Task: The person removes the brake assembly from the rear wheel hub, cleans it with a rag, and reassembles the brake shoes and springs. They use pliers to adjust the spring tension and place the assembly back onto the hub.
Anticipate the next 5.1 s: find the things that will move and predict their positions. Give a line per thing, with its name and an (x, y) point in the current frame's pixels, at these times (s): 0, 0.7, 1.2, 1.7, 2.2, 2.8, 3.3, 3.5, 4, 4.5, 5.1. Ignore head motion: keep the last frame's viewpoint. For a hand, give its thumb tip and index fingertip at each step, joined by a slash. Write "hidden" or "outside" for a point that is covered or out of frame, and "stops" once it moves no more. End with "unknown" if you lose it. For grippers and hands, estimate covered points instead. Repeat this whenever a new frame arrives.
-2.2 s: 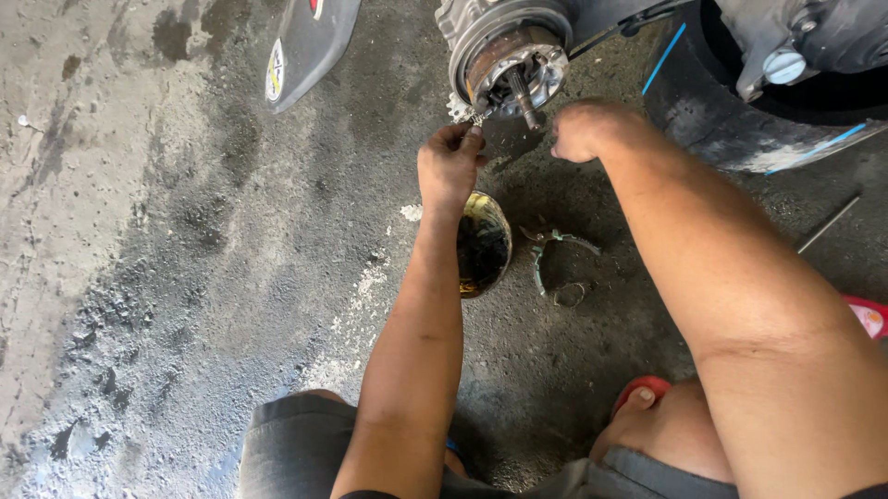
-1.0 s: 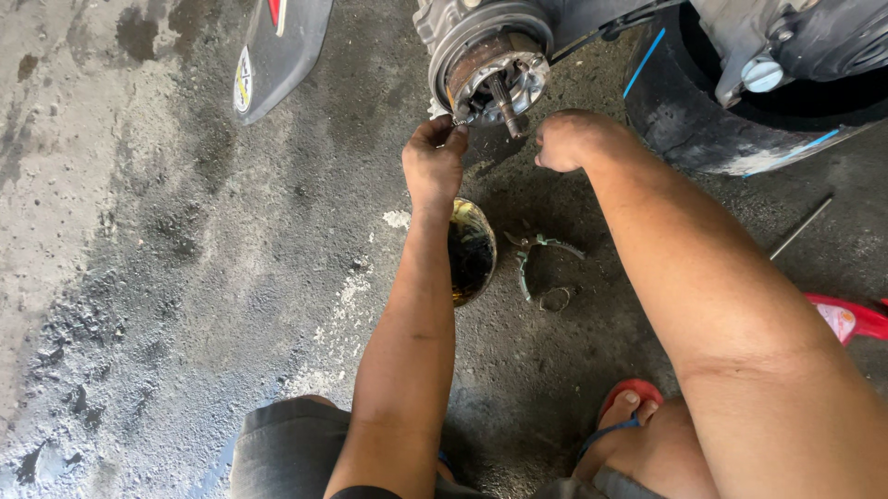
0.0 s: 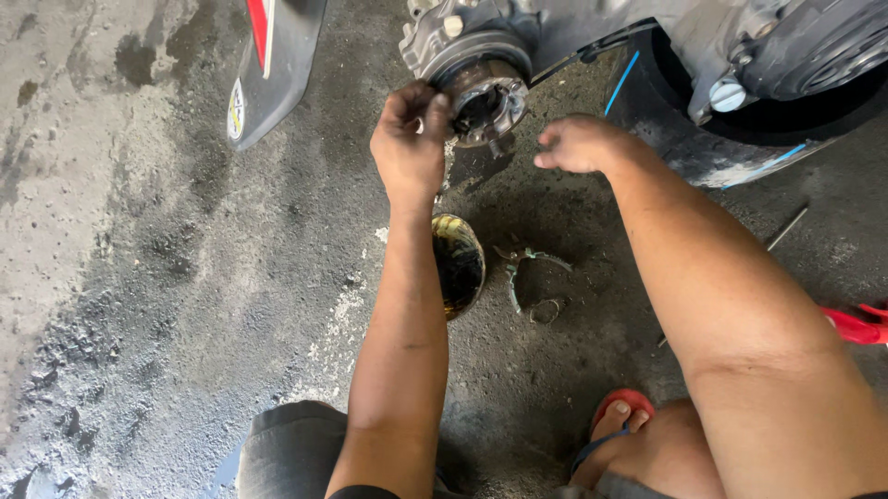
curved metal brake shoe: (505, 86) (498, 95) (513, 145) (570, 187) (505, 396) (482, 402) (487, 387) (477, 380) (474, 387) (481, 395) (478, 405)
curved metal brake shoe: (462, 108) (469, 117) (476, 112) (542, 175) (462, 372) (444, 419) (450, 387) (448, 390) (446, 392) (441, 397) (440, 408)
teal-handled pliers: (522, 265) (522, 265) (522, 265) (522, 265) (522, 265) (509, 274) (520, 390) (489, 407) (481, 400) (503, 408) (494, 407)
left hand: (439, 103)/(428, 93) (472, 138)/(459, 104) (483, 145)/(467, 115) (556, 174)/(517, 138) (462, 399)/(452, 380) (440, 450)/(431, 430) (475, 413)/(475, 409) (478, 429)/(474, 412) (472, 418)/(477, 404) (469, 432)/(474, 409) (482, 441)/(486, 422)
right hand: (540, 163)/(545, 142) (493, 123)/(517, 102) (517, 138)/(521, 123) (571, 164)/(569, 179) (502, 380)/(507, 369) (520, 289)/(537, 237) (527, 392)/(544, 384) (496, 424)/(501, 410) (488, 416)/(506, 395) (505, 395)/(503, 402) (499, 408)/(500, 398)

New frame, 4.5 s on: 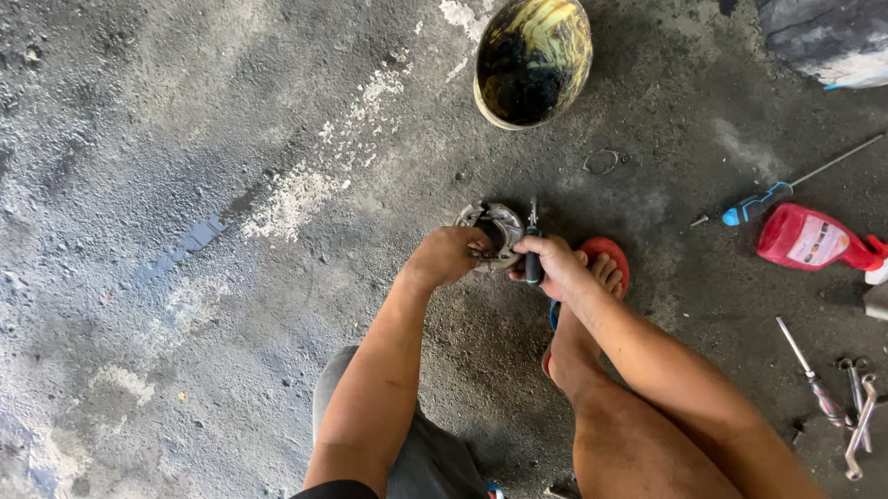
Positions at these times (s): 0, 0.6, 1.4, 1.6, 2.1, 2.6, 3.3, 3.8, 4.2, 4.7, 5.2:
curved metal brake shoe: (509, 227) (505, 235) (504, 242) (515, 235) (516, 233) (554, 223) stops
curved metal brake shoe: (470, 218) (472, 225) (473, 276) (482, 280) (472, 241) (482, 244) stops
teal-handled pliers: (533, 243) (530, 237) (526, 247) (535, 244) (544, 237) (604, 242) (590, 316) (601, 307) (620, 314) (626, 332) (627, 324)
small dark brake spring: hidden hidden hidden hidden hidden (514, 242) (547, 271) (559, 275) (575, 284) (583, 305) (580, 302)
left hand: (477, 263)/(487, 244) (483, 276)/(491, 261) (477, 246)/(477, 241) (498, 263)/(499, 252) (515, 260)/(510, 261) (516, 255)/(518, 247) (544, 282)/(546, 275) (562, 288)/(555, 284) (579, 300)/(576, 290) (617, 322)/(586, 306) (612, 308)/(578, 306)
right hand: (518, 240)/(512, 247) (513, 249)/(513, 241) (520, 246)/(510, 248) (532, 243)/(526, 245) (533, 265)/(539, 234) (593, 243)/(591, 230) (591, 350)/(573, 349) (596, 343)/(587, 343) (606, 347)/(610, 349) (604, 342)/(608, 332) (619, 333)/(630, 325)

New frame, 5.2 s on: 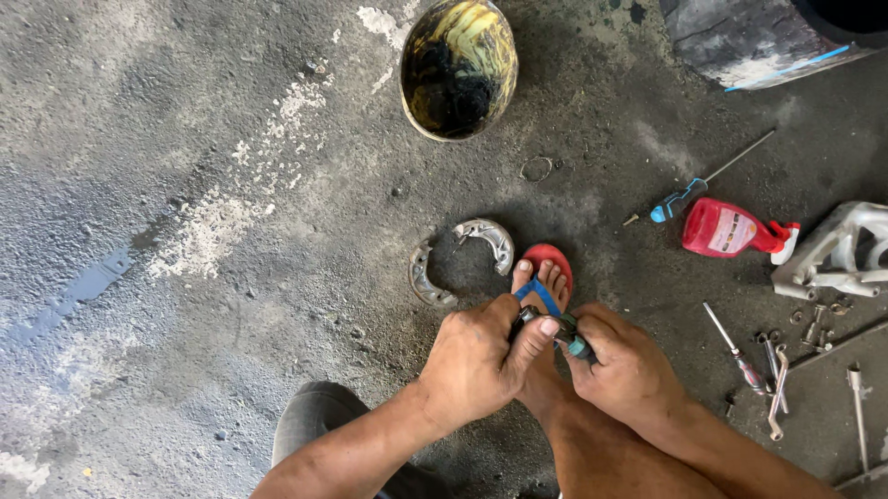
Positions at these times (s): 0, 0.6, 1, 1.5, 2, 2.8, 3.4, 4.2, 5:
teal-handled pliers: (570, 338) (584, 333) (569, 337) (576, 339) (576, 339) (538, 373) (559, 351) (561, 346) (555, 356)
small dark brake spring: (524, 316) (527, 321) (530, 321) (540, 318) (541, 318) (465, 289) (505, 298) (517, 304) (504, 327)
left hand: (554, 325)/(522, 322) (533, 340)/(532, 325) (536, 341)/(537, 316) (545, 339)/(537, 337) (546, 337)/(541, 332) (473, 306)/(469, 283) (501, 317)/(492, 303) (519, 322)/(508, 306) (545, 337)/(512, 336)
right hand: (564, 341)/(574, 332) (566, 352)/(557, 316) (554, 354)/(543, 322) (560, 348)/(551, 333) (565, 352)/(554, 337) (567, 404)/(554, 432) (585, 379)/(575, 406) (571, 380)/(547, 398) (545, 378)/(543, 372)

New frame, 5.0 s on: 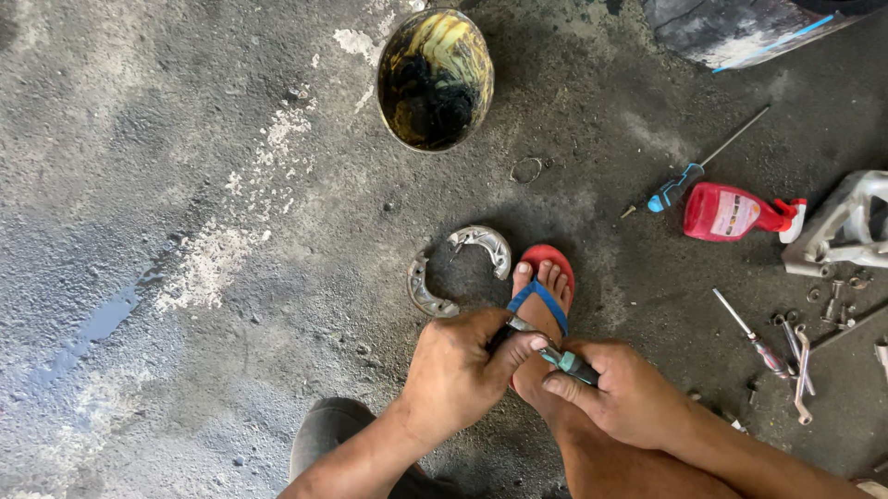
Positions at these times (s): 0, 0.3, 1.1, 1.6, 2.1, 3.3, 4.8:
teal-handled pliers: (558, 358) (562, 358) (571, 353) (565, 346) (564, 337) (557, 320) (535, 313)
small dark brake spring: (502, 333) (505, 339) (530, 331) (525, 320) (524, 312) (517, 313) (487, 294)
left hand: (541, 342)/(509, 342) (546, 347)/(516, 347) (526, 345)/(521, 338) (524, 336)/(516, 334) (528, 328)/(521, 325) (519, 324)/(510, 325) (490, 305)/(489, 297)
right hand: (549, 381)/(548, 374) (551, 380)/(555, 363) (574, 399)/(535, 359) (569, 398)/(541, 366) (568, 374)/(563, 368) (574, 337)/(562, 313) (540, 353)/(533, 352)

